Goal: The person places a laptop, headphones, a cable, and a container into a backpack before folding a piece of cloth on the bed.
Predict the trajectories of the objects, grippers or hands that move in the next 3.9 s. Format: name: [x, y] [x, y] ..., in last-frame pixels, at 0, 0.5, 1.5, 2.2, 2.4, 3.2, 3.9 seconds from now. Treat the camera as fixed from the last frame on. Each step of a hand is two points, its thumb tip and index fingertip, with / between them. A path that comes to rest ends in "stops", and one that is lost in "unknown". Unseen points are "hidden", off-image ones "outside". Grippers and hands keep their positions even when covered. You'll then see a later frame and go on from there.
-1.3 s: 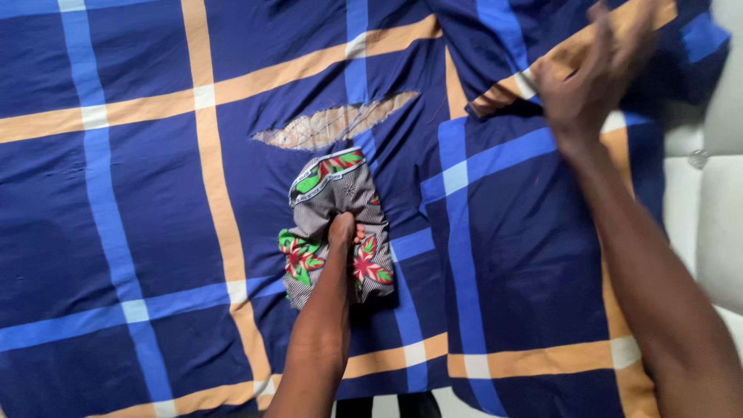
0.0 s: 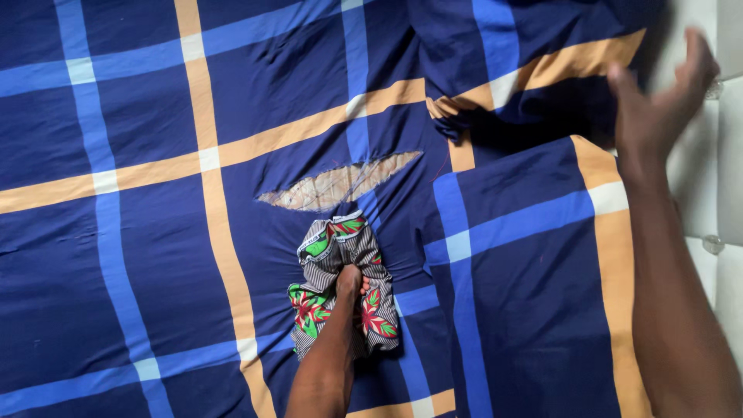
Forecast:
grey floral patterned cloth: [344, 284] [341, 271] [355, 288] [400, 285] stops
blue plaid pillow: [540, 290] [554, 305] [566, 292] stops
left hand: [357, 262]/[369, 278] [354, 256]/[364, 264] [351, 329]/[335, 311] [375, 353]/[361, 329] outside outside outside
right hand: [616, 88]/[686, 45] [575, 240]/[650, 220] [398, 318]/[420, 286] [438, 386]/[450, 360] outside outside outside

